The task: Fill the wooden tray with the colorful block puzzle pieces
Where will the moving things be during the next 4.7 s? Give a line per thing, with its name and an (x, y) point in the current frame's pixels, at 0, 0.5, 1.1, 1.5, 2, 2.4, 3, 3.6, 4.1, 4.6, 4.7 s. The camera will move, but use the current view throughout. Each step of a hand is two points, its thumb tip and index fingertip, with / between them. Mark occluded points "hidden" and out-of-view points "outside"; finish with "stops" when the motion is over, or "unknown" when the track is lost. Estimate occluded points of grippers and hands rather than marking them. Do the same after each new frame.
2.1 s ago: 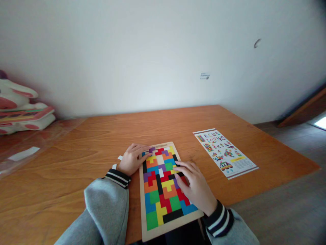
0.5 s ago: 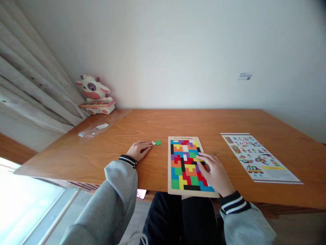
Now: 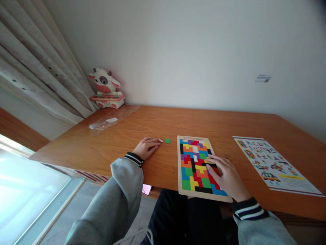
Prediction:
small white block: hidden (158, 147) (177, 138) (185, 141) stops
small white block: (161, 140) (161, 140) (161, 140) (161, 140) (161, 140) (161, 140) (161, 140) (170, 141) (178, 141) (189, 141) hidden
left hand: (157, 146)/(161, 145) (159, 148)/(161, 146) (178, 138)/(177, 137) (183, 140)/(186, 140) (186, 145)/(187, 144) (186, 145)/(187, 144) (168, 139)/(170, 136) (165, 142)/(165, 141) (179, 143)/(180, 142) (191, 142)/(192, 142) (187, 141)/(187, 141)

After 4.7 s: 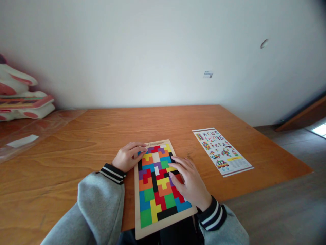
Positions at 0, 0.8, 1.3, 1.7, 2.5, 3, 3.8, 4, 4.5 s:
green square block: (123, 155) (125, 155) (124, 153) (130, 150) (156, 157) stops
left hand: (145, 152)/(147, 151) (125, 155)/(127, 153) (122, 158)/(125, 155) (129, 153)/(130, 148) (153, 160)/(158, 157) (154, 163)/(159, 159) (155, 167)/(161, 162) (156, 169)/(161, 163) (155, 166)/(160, 160)

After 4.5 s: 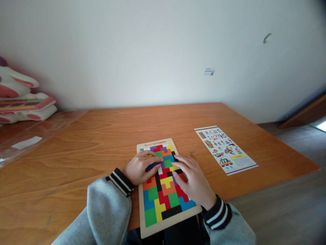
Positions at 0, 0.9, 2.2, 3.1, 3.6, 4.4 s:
left hand: (158, 166)/(163, 160) (155, 161)/(162, 156) (156, 161)/(162, 156) (134, 166)/(140, 161) (132, 184)/(138, 177) (135, 184)/(140, 172)
right hand: (176, 172)/(171, 165) (176, 172)/(171, 165) (176, 172)/(172, 165) (181, 175)/(178, 164) (183, 177)/(180, 166) (190, 175)/(180, 165)

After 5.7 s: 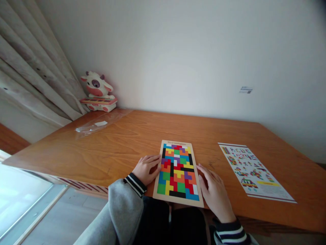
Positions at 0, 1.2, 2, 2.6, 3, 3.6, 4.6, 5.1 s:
wooden puzzle tray: (178, 170) (184, 160) (145, 153) (145, 152) (148, 144) (183, 145) (176, 154) (173, 152)
set of colorful puzzle blocks: (178, 170) (184, 160) hidden hidden (143, 149) stops
green square block: (177, 152) (181, 143) hidden hidden hidden (147, 135) stops
small white block: (169, 145) (174, 140) hidden hidden hidden (154, 132) stops
small white block: (177, 156) (181, 146) hidden hidden hidden (146, 137) stops
black bar block: (164, 153) (169, 148) hidden hidden hidden (156, 138) stops
left hand: (160, 168)/(163, 160) (166, 166)/(165, 155) (121, 156)/(124, 152) (122, 156)/(124, 152) (113, 153)/(120, 149) (169, 167)/(172, 154) (148, 173)/(143, 151) (147, 167)/(143, 150)
right hand: (201, 177)/(197, 168) (198, 172)/(198, 158) (125, 168)/(136, 153) (125, 170)/(134, 154) (132, 161)/(141, 146) (194, 159)/(209, 156) (188, 171)/(194, 162) (184, 167)/(190, 159)

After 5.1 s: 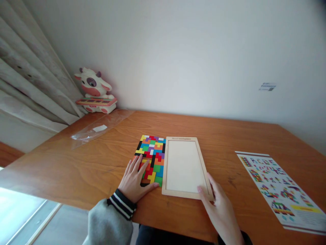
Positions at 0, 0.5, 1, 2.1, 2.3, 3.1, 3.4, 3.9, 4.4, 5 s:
left hand: (155, 183)/(148, 161) (148, 194)/(149, 159) (151, 184)/(149, 160) (147, 181)/(146, 165) (147, 182)/(147, 164) (141, 179)/(141, 163) (142, 178)/(142, 164) (144, 176)/(144, 166) (156, 184)/(156, 170) (153, 178)/(153, 165)
right hand: (200, 187)/(205, 174) (199, 186)/(205, 174) (196, 187)/(205, 175) (192, 191)/(198, 177) (191, 191)/(197, 177) (192, 194)/(197, 178) (192, 193)/(197, 178) (192, 193)/(197, 178) (193, 194)/(198, 178) (192, 194)/(192, 179)

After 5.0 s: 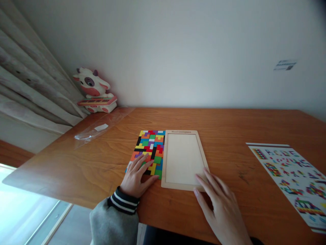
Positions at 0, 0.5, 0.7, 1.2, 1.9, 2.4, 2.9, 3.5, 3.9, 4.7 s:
wooden puzzle tray: (184, 158) (191, 159) (194, 160) (183, 157) (186, 155) stops
left hand: (154, 175)/(153, 161) (155, 175)/(153, 161) (155, 175)/(153, 161) (154, 174)/(153, 162) (158, 161)/(158, 151) (166, 144)/(166, 136) (162, 143)/(163, 137) (163, 144)/(163, 136) (162, 141)/(157, 135) (162, 143)/(160, 135)
right hand: (197, 192)/(197, 175) (202, 192)/(205, 179) (197, 191)/(200, 174) (165, 188)/(162, 170) (172, 180)/(169, 159) (178, 168)/(179, 150) stops

